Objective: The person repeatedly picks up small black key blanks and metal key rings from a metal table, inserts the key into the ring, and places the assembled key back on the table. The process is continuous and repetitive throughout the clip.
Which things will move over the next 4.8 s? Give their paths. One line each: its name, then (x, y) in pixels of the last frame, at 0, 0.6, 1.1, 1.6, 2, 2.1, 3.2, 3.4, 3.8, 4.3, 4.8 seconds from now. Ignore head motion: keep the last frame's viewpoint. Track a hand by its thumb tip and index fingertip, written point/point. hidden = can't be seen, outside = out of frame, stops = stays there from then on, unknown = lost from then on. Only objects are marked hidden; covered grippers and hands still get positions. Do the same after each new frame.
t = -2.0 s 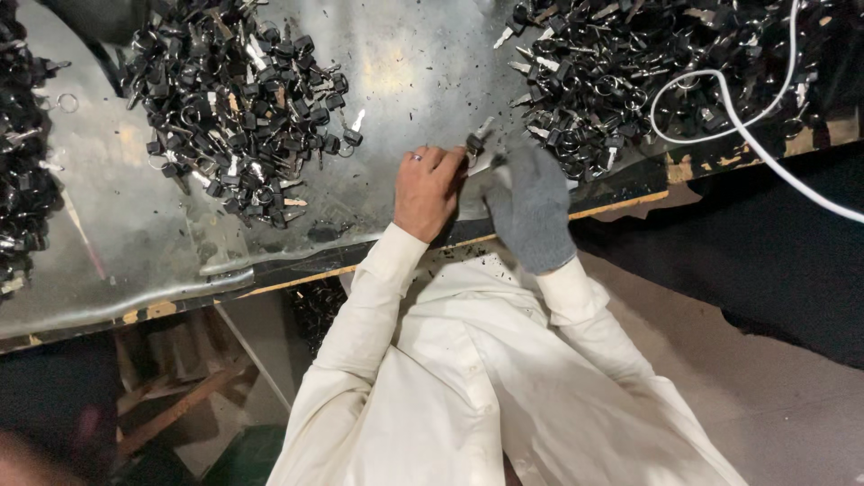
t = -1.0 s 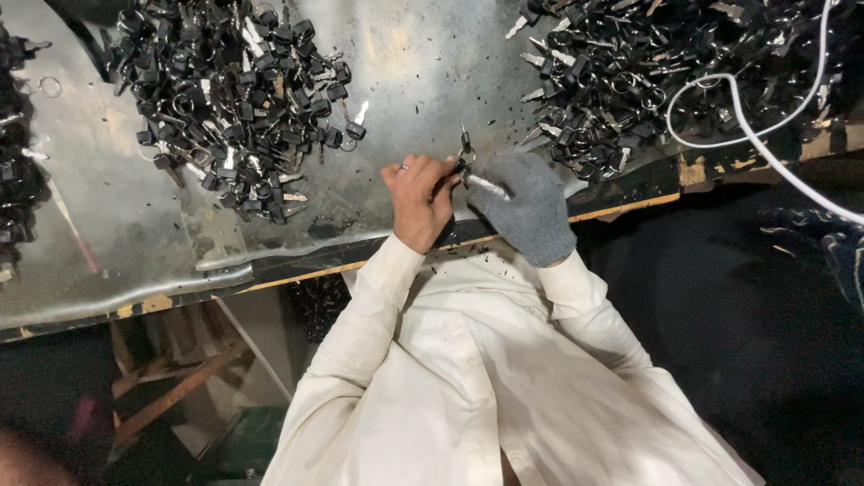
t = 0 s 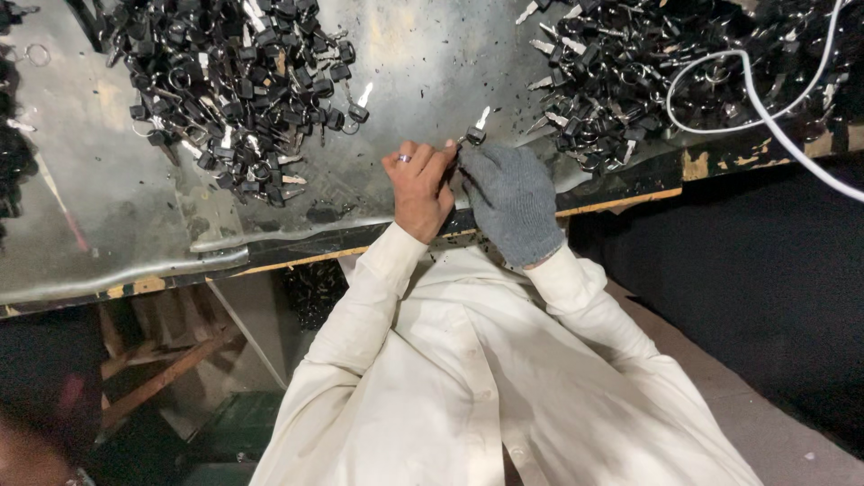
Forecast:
trimming knife with taped handle: (474, 185) (480, 200) (456, 204) (494, 186) (502, 208) (510, 203) (471, 176) (481, 171) (468, 179) (466, 175) (561, 193)
pair of black keys on a ring: (470, 140) (458, 142) (446, 161) (446, 170) (465, 215) (471, 213) (463, 137) (462, 143) (463, 140) (462, 135) hidden
left hand: (442, 178)/(454, 150) (436, 162)/(441, 141) (432, 180)/(418, 150) (430, 184)/(423, 153) (477, 227)/(467, 203) (475, 224)/(468, 208) (435, 173)/(445, 161) (444, 162)/(443, 150) (439, 168)/(446, 160) (445, 163)/(445, 159) (510, 114)/(534, 71)
right hand: (474, 176)/(469, 148) (480, 194)/(481, 166) (448, 199)/(449, 169) (484, 173)/(473, 138) (489, 195)/(499, 142) (487, 196)/(494, 145) (466, 175)/(463, 148) (464, 173)/(465, 149) (469, 178)/(471, 154) (475, 182)/(474, 159) (519, 191)/(554, 153)

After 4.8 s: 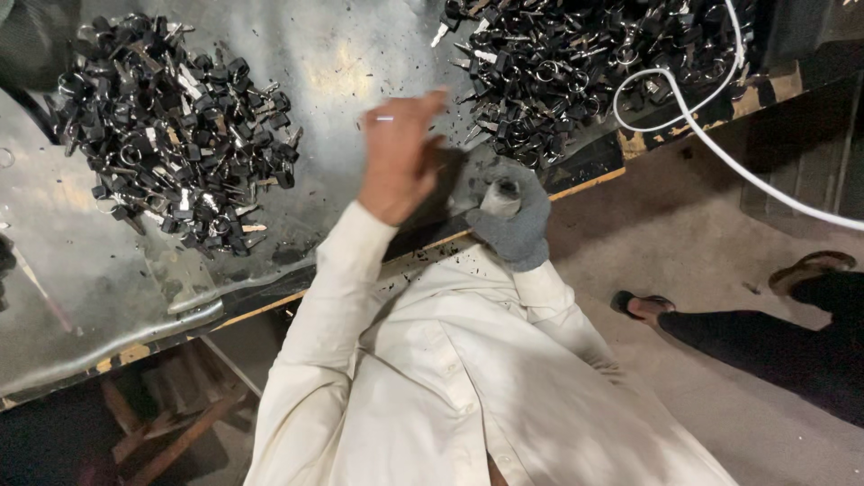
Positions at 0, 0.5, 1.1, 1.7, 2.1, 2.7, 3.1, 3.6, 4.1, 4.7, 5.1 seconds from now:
trimming knife with taped handle: (501, 200) (498, 196) (448, 176) (415, 198) (417, 197) (413, 188) (403, 210) (410, 194) (405, 225) (404, 210) (404, 209)
pair of black keys on a ring: hidden (398, 128) (434, 157) (400, 164) (398, 168) (386, 163) (388, 167) (393, 179) (378, 167) (381, 173) (381, 176)
left hand: (440, 132)/(447, 90) (406, 161)/(422, 139) (415, 183)/(416, 161) (384, 194)/(389, 179) (385, 196)/(388, 185) (385, 187)/(383, 179) (376, 201)/(379, 170) (384, 209)/(386, 183) (364, 194)/(350, 172) (373, 203)/(367, 178) (376, 203)/(370, 186)
right hand: (461, 205)/(485, 163) (465, 213)/(483, 170) (431, 195)/(438, 146) (409, 203)/(403, 180) (400, 206)/(395, 180) (397, 199)/(402, 177) (395, 197)/(391, 182) (395, 209)/(394, 197) (394, 221)/(389, 194) (387, 220)/(380, 195) (397, 211)/(394, 181)

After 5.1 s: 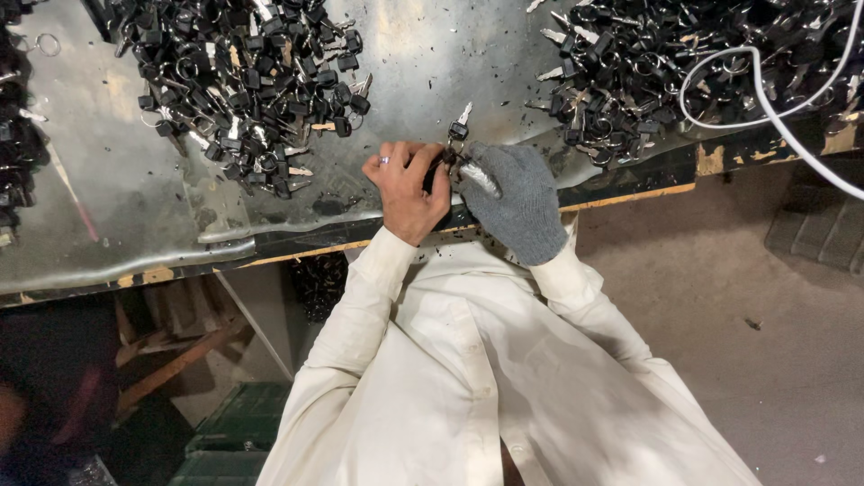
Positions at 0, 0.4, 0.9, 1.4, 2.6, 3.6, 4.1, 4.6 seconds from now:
trimming knife with taped handle: (478, 180) (475, 180) (482, 170) (495, 189) (498, 198) (483, 186) (477, 183) (478, 196)
pair of black keys on a ring: (455, 140) (457, 141) (455, 142) (458, 166) (473, 153) (477, 144) (466, 140) (458, 139)
left hand: (442, 168)/(442, 149) (433, 169)/(444, 155) (433, 171)/(443, 158) (443, 188)/(463, 176) (458, 178)/(461, 167) (458, 176)/(464, 162) (437, 163)/(450, 140) (441, 167)/(423, 130)
right hand: (470, 180)/(477, 147) (462, 185)/(469, 157) (458, 173)/(461, 151) (471, 193)/(489, 146) (486, 186)/(501, 149) (475, 187)/(473, 164) (473, 183)/(473, 151) (465, 192)/(463, 168)

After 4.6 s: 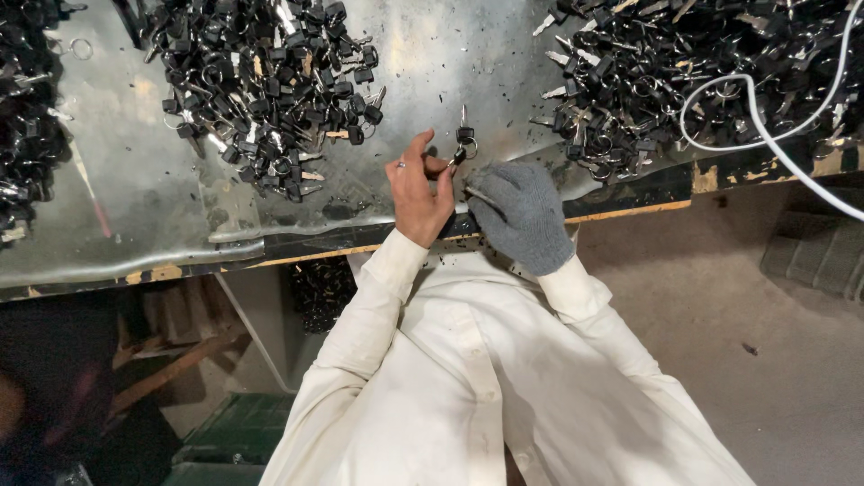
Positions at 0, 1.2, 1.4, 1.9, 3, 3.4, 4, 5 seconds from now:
trimming knife with taped handle: (482, 198) (464, 202) (461, 207) (533, 206) (553, 157) (487, 181) (489, 180) (483, 196)
pair of black keys on a ring: (463, 146) (441, 152) (448, 161) hidden hidden hidden hidden hidden
pair of black keys on a ring: hidden hidden hidden hidden (483, 149) (465, 151) (464, 153) (454, 155)
left hand: (446, 173)/(430, 136) (426, 181)/(420, 157) (438, 195)/(431, 168) (344, 114)/(315, 89) (473, 166)/(483, 152) (457, 171)/(458, 162) (454, 171)/(455, 162) (443, 177)/(432, 145)
right hand: (470, 194)/(468, 171) (446, 203)/(446, 177) (460, 200)/(455, 174) (531, 178)/(517, 155) (519, 168)/(546, 135) (480, 182)/(482, 157) (473, 180)/(479, 161) (469, 190)/(466, 163)

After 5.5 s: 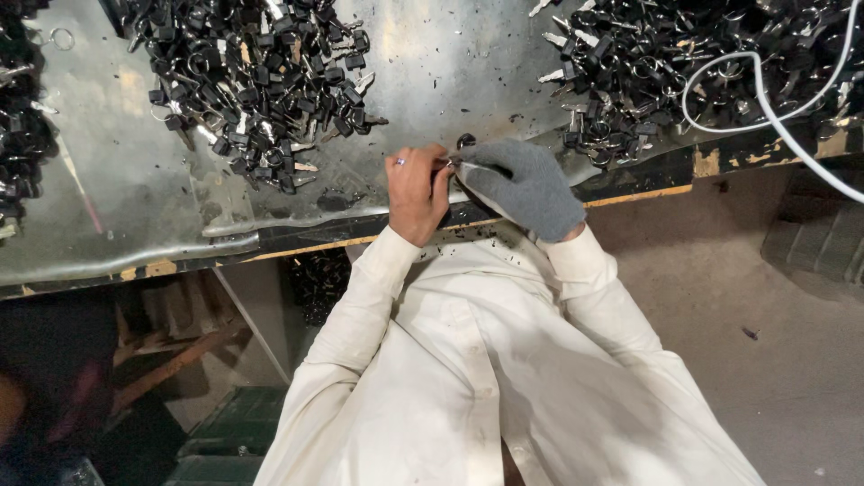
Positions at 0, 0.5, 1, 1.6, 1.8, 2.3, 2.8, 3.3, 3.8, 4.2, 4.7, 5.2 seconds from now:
trimming knife with taped handle: (483, 182) (499, 191) (521, 152) (464, 189) (476, 179) (509, 205) (484, 173) (469, 177) (473, 179) (480, 170) (475, 185) (481, 175)
pair of black keys on a ring: (462, 149) (450, 185) (472, 155) (461, 147) (454, 150) (478, 209) (460, 136) (463, 135) (461, 134) (459, 141) (449, 137) (458, 142)
left hand: (442, 173)/(440, 149) (432, 186)/(435, 177) (449, 165)/(458, 148) (441, 171)/(432, 140) (441, 169)/(429, 140) (483, 234)/(469, 216) (453, 155)/(447, 142) (438, 168)/(447, 161) (441, 162)/(449, 148) (434, 170)/(448, 145) (438, 159)/(429, 132) (449, 173)/(440, 148)
right hand: (462, 192)/(459, 172) (501, 181)/(501, 132) (495, 158)/(521, 122) (473, 172)/(472, 147) (468, 181)/(463, 157) (493, 196)/(511, 149) (481, 170)/(489, 138) (466, 173)/(464, 147) (467, 175)/(464, 155) (469, 175)/(462, 145) (468, 189)/(467, 164) (460, 187)/(456, 174)

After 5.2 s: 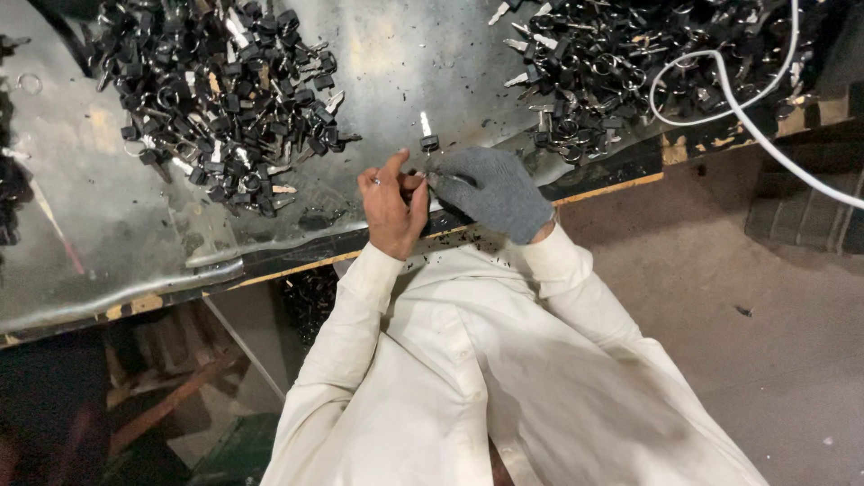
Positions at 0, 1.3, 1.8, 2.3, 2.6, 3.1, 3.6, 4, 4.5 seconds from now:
trimming knife with taped handle: (452, 184) (523, 189) (517, 198) (513, 222) (481, 185) (454, 216) (490, 239) (471, 203) (450, 190)
pair of black keys on a ring: hidden hidden hidden (490, 219) (471, 163) (438, 176) (474, 236) (452, 153) (448, 148)
left hand: (423, 183)/(410, 160) (558, 39)/outside (569, 35)/(614, 2) (477, 243)/(493, 222) (446, 183)/(456, 161) (435, 197)/(433, 189) (464, 259)/(467, 240) (448, 168)/(441, 158) (427, 178)/(434, 164)
right hand: (432, 197)/(428, 184) (497, 198)/(520, 156) (495, 207)/(522, 168) (469, 246)/(480, 194) (474, 195)/(495, 147) (456, 215)/(454, 190) (454, 251)/(455, 202) (476, 193)/(481, 157) (448, 188)/(447, 162)

